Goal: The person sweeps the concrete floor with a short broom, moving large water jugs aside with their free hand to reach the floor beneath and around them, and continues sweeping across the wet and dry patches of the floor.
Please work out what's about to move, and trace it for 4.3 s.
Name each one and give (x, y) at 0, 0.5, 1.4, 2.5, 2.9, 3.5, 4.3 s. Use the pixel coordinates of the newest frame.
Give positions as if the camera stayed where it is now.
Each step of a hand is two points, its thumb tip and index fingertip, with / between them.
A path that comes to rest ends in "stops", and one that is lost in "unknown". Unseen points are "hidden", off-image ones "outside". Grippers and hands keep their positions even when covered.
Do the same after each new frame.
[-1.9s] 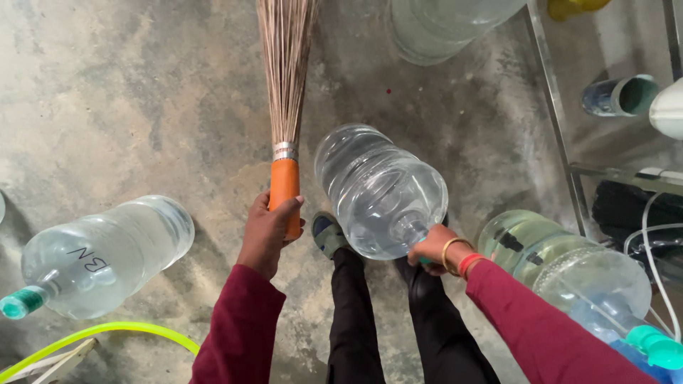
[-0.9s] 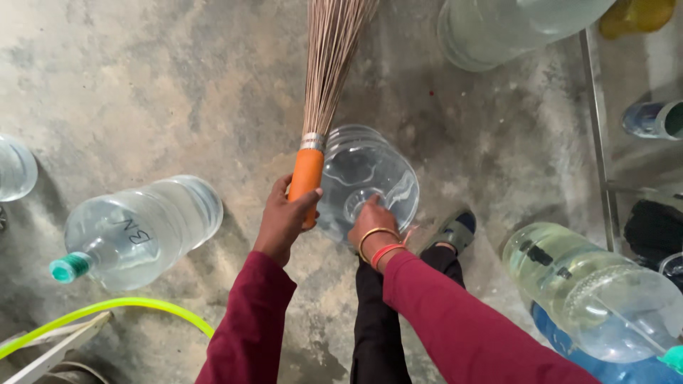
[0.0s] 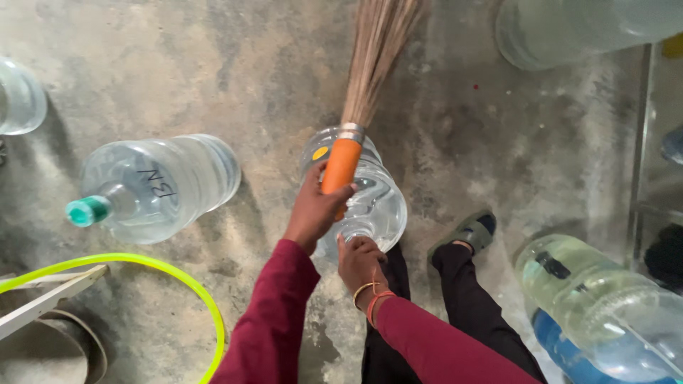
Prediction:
stick broom with orange handle: (366, 80) (360, 85) (442, 180) (407, 204) (413, 209) (402, 217) (521, 262)
clear water jug with teal cap: (355, 194) (310, 191) (307, 187) (307, 176) (287, 184) (247, 166) (244, 163)
left hand: (355, 187)/(333, 163) (344, 199)/(324, 175) (443, 319)/(426, 282) (307, 200)/(307, 199) (288, 218)/(276, 211) (222, 163)/(219, 179) (359, 265)/(356, 265)
right hand: (355, 239)/(332, 212) (329, 184)/(304, 171) (421, 262)/(426, 259) (378, 300)/(393, 299) (385, 311)/(396, 314) (368, 323)/(377, 318) (445, 285)/(480, 285)

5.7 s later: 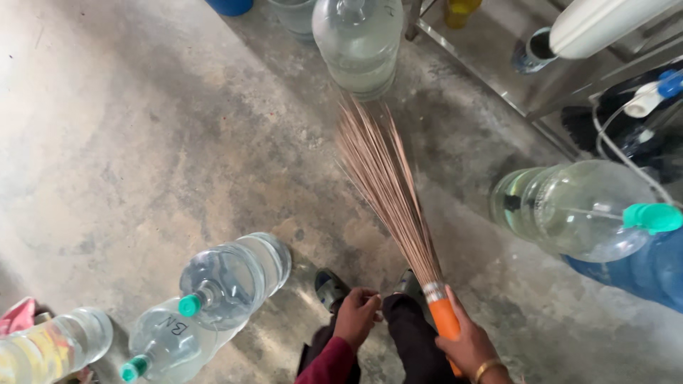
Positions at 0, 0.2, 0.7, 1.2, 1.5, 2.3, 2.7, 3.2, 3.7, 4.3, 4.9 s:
stick broom with orange handle: (407, 235) (466, 241) (415, 227) (217, 175) (363, 225) (159, 164) (254, 199) (273, 196) (299, 199) (281, 202) (243, 180)
cloudy water jug marked AP: (359, 41) (359, 41) (359, 41) (359, 41) (359, 41) (359, 41) (359, 41) (359, 41) (359, 41) (374, 59) (399, 92)
left hand: (380, 291)/(380, 290) (390, 293)/(390, 292) (344, 305)/(347, 304) (259, 290)/(264, 292) (284, 277)/(288, 276) (217, 266)/(245, 269) (263, 252)/(281, 254) (306, 258)/(312, 266) (332, 261)/(345, 270) (299, 260)/(321, 271) (260, 270)/(274, 273)
right hand: (437, 337)/(452, 283) (462, 348)/(497, 300) (368, 304)/(412, 277) (273, 256)/(275, 205) (362, 319)/(380, 282) (222, 242)/(232, 191) (264, 285)/(288, 251) (340, 179)/(354, 170) (338, 23)/outside (364, 53)/(362, 36) (434, 85)/(438, 75)

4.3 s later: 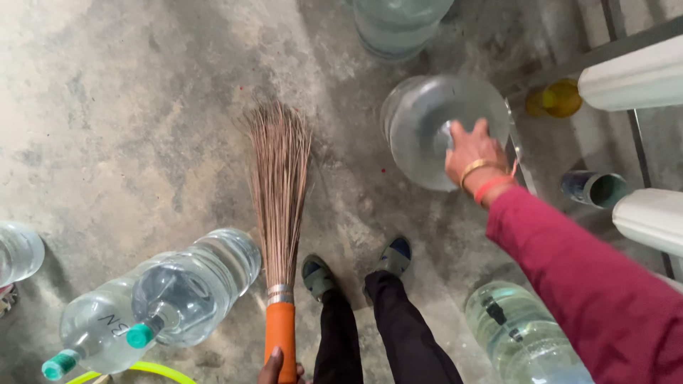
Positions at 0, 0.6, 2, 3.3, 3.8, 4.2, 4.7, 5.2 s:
stick broom with orange handle: (279, 243) (246, 213) (214, 231) (365, 282) (458, 347) (454, 322) (421, 269) (305, 173)
cloudy water jug marked AP: (446, 131) (449, 162) (334, 227) (267, 259) stops
left hand: (277, 334)/(294, 338) (234, 346)/(247, 340) (207, 331)/(224, 330) outside/(291, 378) outside/(377, 383) (370, 333)/(358, 320) (291, 240)/(283, 232) (270, 260)/(267, 254)
right hand: (446, 151)/(453, 126) (495, 203)/(503, 190) (330, 267)/(346, 251) (382, 350)/(396, 334) (394, 364)/(412, 367) (399, 334)/(407, 333) (366, 299)/(414, 283) (322, 273)/(345, 213)

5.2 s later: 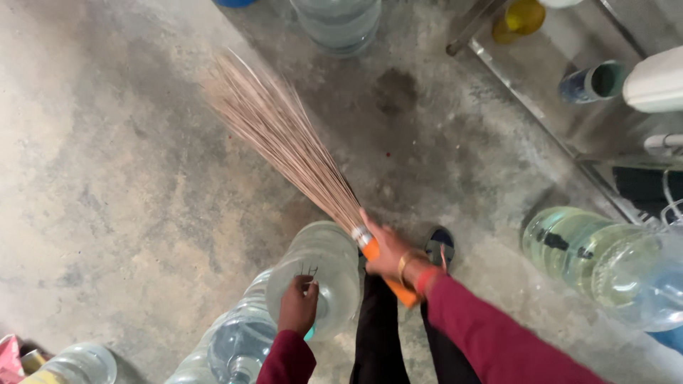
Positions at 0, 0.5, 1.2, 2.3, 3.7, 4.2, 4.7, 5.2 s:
stick broom with orange handle: (316, 183) (523, 279) (357, 182) (437, 207) (444, 213) (435, 210) (446, 229) (443, 212)
left hand: (317, 276)/(312, 273) (360, 254)/(353, 248) (330, 280)/(323, 273) (338, 276)/(331, 269) (334, 280)/(327, 273) (344, 281)/(336, 273) (345, 273)/(337, 266) (345, 271)/(337, 265)
right hand: (369, 267)/(366, 204) (484, 334)/(518, 303) (379, 247)/(390, 198) (455, 290)/(466, 242) (460, 295)/(472, 248) (463, 285)/(464, 243) (475, 313)/(479, 264) (468, 287)/(473, 241)

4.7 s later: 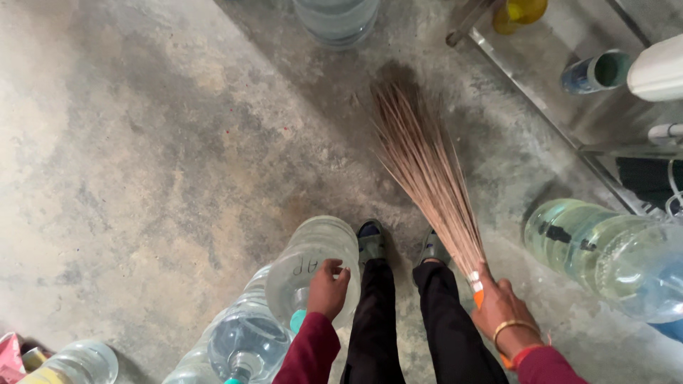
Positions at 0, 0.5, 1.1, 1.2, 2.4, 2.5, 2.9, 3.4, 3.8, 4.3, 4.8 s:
stick broom with orange handle: (448, 222) (445, 204) (476, 203) (466, 209) (440, 201) (409, 206) (411, 211) (430, 211) (431, 210) (422, 202) (479, 247)
left hand: (347, 267)/(338, 260) (347, 265)/(339, 259) (354, 268)/(345, 261) (353, 267)/(345, 260) (362, 267)/(353, 262) (365, 268)/(357, 264) (406, 279)/(409, 279) (411, 283)/(413, 284) (391, 284)/(393, 283) (367, 278)/(370, 279) (352, 280)/(355, 276)
right hand: (479, 306)/(482, 256) (472, 280)/(476, 233) (472, 282)/(499, 235) (470, 289)/(487, 241) (464, 271)/(467, 230) (451, 275)/(448, 228) (422, 285)/(438, 239) (431, 286)/(457, 243) (431, 276)/(454, 234) (429, 276)/(448, 231) (438, 305)/(462, 287)

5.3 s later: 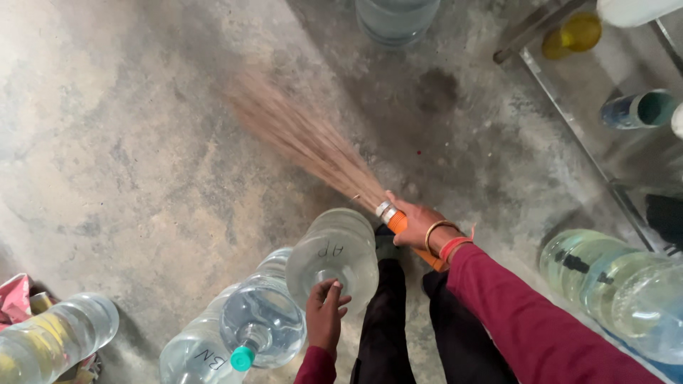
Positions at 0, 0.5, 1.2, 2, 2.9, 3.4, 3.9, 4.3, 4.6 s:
stick broom with orange handle: (339, 171) (507, 223) (404, 199) (408, 261) (491, 235) (360, 210) (510, 339) (490, 305) (391, 245)
left hand: (337, 284)/(337, 280) (354, 270)/(354, 266) (348, 267)/(347, 263) (320, 277)/(318, 275) (328, 280)/(325, 278) (349, 290)/(347, 287) (393, 313)/(391, 307) (388, 314)/(385, 312) (376, 310)/(375, 305)
right hand: (395, 245)/(392, 189) (477, 288)/(505, 264) (438, 277)/(445, 225) (413, 328)/(420, 284) (468, 287)/(487, 257) (388, 315)/(405, 254) outside (428, 359)/(462, 338) (389, 343)/(409, 294)

